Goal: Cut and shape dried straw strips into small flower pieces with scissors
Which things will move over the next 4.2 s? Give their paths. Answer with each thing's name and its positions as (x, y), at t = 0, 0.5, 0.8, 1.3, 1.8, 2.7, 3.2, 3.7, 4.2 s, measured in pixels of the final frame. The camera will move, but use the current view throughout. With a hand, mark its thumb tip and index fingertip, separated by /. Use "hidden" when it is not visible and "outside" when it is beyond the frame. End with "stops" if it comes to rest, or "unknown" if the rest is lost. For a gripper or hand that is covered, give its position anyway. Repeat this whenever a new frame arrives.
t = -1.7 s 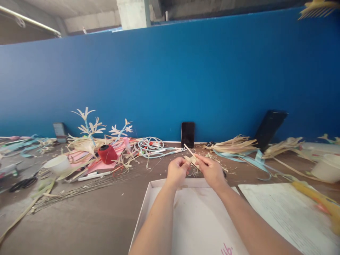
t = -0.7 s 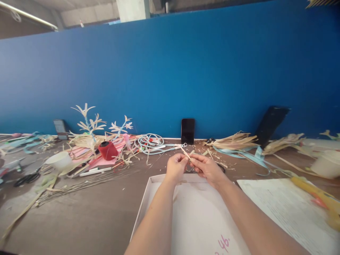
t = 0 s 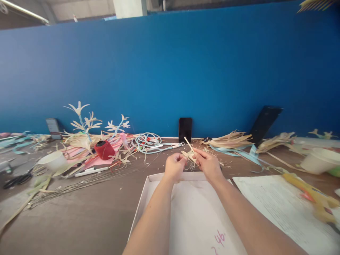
thin wooden stick: (193, 150) (190, 154) (198, 149) (198, 149) (197, 149) (195, 151) (189, 156) (188, 157) (191, 153)
small dried straw piece: (188, 155) (186, 156) (190, 162) (182, 179) (181, 179) hidden hidden hidden hidden
small dried straw piece: hidden hidden hidden hidden hidden (180, 176) (182, 160) (183, 156) (183, 157)
left hand: (187, 157)/(186, 162) (189, 157)/(187, 162) (191, 164)/(190, 170) (181, 181)/(181, 181) (173, 182)/(176, 180) (177, 181)/(180, 180) (183, 164)/(182, 162) (184, 158)/(182, 160) (183, 159)/(182, 156)
right hand: (195, 152)/(194, 148) (192, 155)/(189, 151) (199, 151)/(197, 148) (199, 152)/(197, 148) (199, 152)/(195, 149) (196, 154)/(193, 152) (192, 158)/(187, 155) (189, 158)/(186, 157) (192, 155)/(189, 152)

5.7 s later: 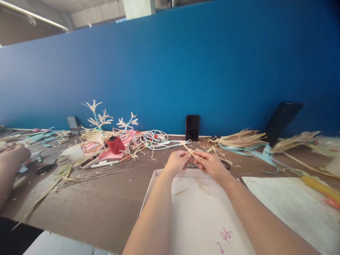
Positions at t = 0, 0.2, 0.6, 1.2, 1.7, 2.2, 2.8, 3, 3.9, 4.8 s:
thin wooden stick: (193, 155) (193, 155) (192, 154) (191, 153) (196, 150) (194, 155) (204, 148) (194, 154) (201, 150) (201, 149)
small dried straw piece: (191, 153) (193, 150) (190, 154) (190, 153) (191, 151) (192, 151) (190, 152) (190, 150) (197, 183) (197, 183)
small dried straw piece: (181, 192) (181, 192) (181, 192) (181, 192) (181, 192) (181, 192) (181, 192) (181, 192) (181, 192) (189, 161)
left hand: (191, 155)/(192, 157) (191, 156)/(191, 158) (189, 156)/(191, 159) (190, 153)/(190, 159) (190, 153)/(189, 159) (190, 152)/(192, 156) (189, 153)/(190, 158) (190, 153)/(190, 157) (190, 178)/(186, 181) (189, 163)/(189, 164)
right hand: (194, 156)/(191, 152) (194, 156)/(191, 151) (193, 156)/(189, 153) (194, 157)/(190, 152) (200, 152)/(197, 146) (195, 156)/(190, 149) (203, 150)/(202, 142) (197, 155)/(193, 148) (201, 152)/(199, 146) (202, 153)/(198, 148)

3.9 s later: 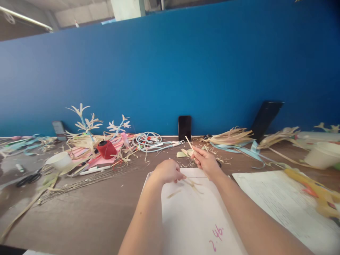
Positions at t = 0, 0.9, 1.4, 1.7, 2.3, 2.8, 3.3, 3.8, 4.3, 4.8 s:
thin wooden stick: (193, 149) (192, 149) (190, 151) (190, 151) (195, 152) (182, 156) (182, 155) (181, 154) (181, 154) (184, 155)
small dried straw piece: (175, 193) (181, 162) (183, 152) (184, 153) (184, 156) (184, 150) (181, 155) stops
left hand: (183, 178)/(179, 182) (182, 164)/(181, 165) (181, 152)/(179, 152) (182, 152)/(180, 153) (184, 158)/(183, 159) (181, 155)/(181, 155) (182, 154)/(183, 157) (183, 155)/(183, 157) stops
right hand: (193, 152)/(192, 146) (193, 152)/(190, 148) (189, 155)/(185, 154) (188, 155)/(187, 160) (190, 152)/(190, 156) (185, 158)/(182, 151) (184, 158)/(181, 151) (184, 159)/(180, 153) (184, 158)/(180, 152) (186, 156)/(182, 150)

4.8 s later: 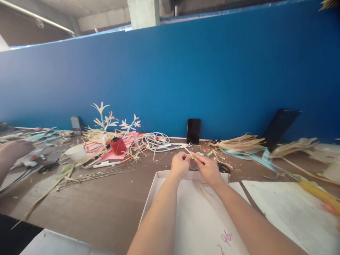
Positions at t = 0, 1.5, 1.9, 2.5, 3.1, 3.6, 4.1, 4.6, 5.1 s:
thin wooden stick: (194, 157) (195, 157) (204, 150) (204, 213) stops
black-handled scissors: (223, 168) (223, 168) (223, 168) (223, 168) (216, 160) (207, 150) (218, 147) (211, 146) (213, 144)
small dried straw piece: (189, 157) (193, 152) (187, 150) (177, 146) (180, 148) (184, 147) (187, 147) (193, 156) (188, 154)
left hand: (190, 157)/(190, 161) (190, 156)/(191, 159) (184, 155)/(186, 157) (176, 150)/(178, 152) (179, 152)/(181, 154) (183, 151)/(184, 154) (184, 152)/(186, 155) (193, 158)/(193, 161) (188, 152)/(188, 153)
right hand: (196, 158)/(191, 153) (197, 158)/(194, 151) (203, 154)/(200, 148) (215, 150)/(211, 152) (217, 162)/(218, 157) (209, 151)/(207, 145) (221, 146)/(215, 141) (203, 152)/(206, 143) (203, 151)/(207, 143)

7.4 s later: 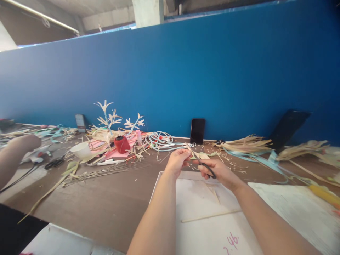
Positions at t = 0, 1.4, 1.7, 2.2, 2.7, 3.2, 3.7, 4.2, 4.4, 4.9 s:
black-handled scissors: (201, 163) (208, 154) (208, 153) (207, 154) (211, 152) (215, 151) (213, 151) (201, 162) stops
small dried straw piece: (191, 151) (197, 154) (198, 154) (195, 154) (198, 154) (201, 155) (199, 154) (192, 150) (191, 148) (190, 147)
left hand: (192, 151)/(191, 154) (198, 156)/(196, 157) (200, 157)/(197, 159) (194, 152)/(192, 154) (196, 153)/(193, 154) (201, 160)/(199, 160) (198, 155)/(196, 157) (193, 151)/(192, 153) stops
right hand: (199, 166)/(193, 161) (201, 159)/(201, 151) (200, 159)/(200, 152) (199, 161)/(199, 153) (202, 157)/(202, 150) (204, 155)/(207, 148) (203, 155)/(204, 150) (195, 164)/(193, 158) stops

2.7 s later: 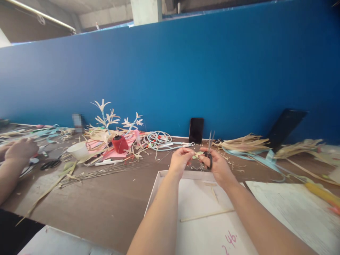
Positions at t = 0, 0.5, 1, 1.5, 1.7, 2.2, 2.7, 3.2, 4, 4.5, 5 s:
black-handled scissors: (209, 152) (214, 151) (211, 150) (200, 161) (199, 162) (198, 162) (198, 162) (201, 156) (200, 158) (200, 161) (200, 161)
small dried straw piece: (197, 154) (199, 155) (198, 154) (190, 150) (189, 147) (189, 146) (189, 147) (190, 152) (190, 148) stops
left hand: (195, 152)/(192, 153) (199, 159)/(198, 159) (197, 154)/(195, 156) (192, 150)/(191, 152) (190, 149)/(190, 151) (191, 149)/(190, 151) (191, 149)/(189, 151) (190, 151)/(189, 152) (194, 150)/(189, 149) stops
right hand: (201, 156)/(201, 149) (203, 154)/(205, 147) (202, 155)/(203, 149) (194, 164)/(192, 157) (193, 165)/(190, 158) (193, 165)/(190, 159) (193, 165)/(189, 160) (196, 159)/(194, 155) (195, 161)/(192, 156) (195, 164)/(190, 158) (195, 165)/(190, 159)

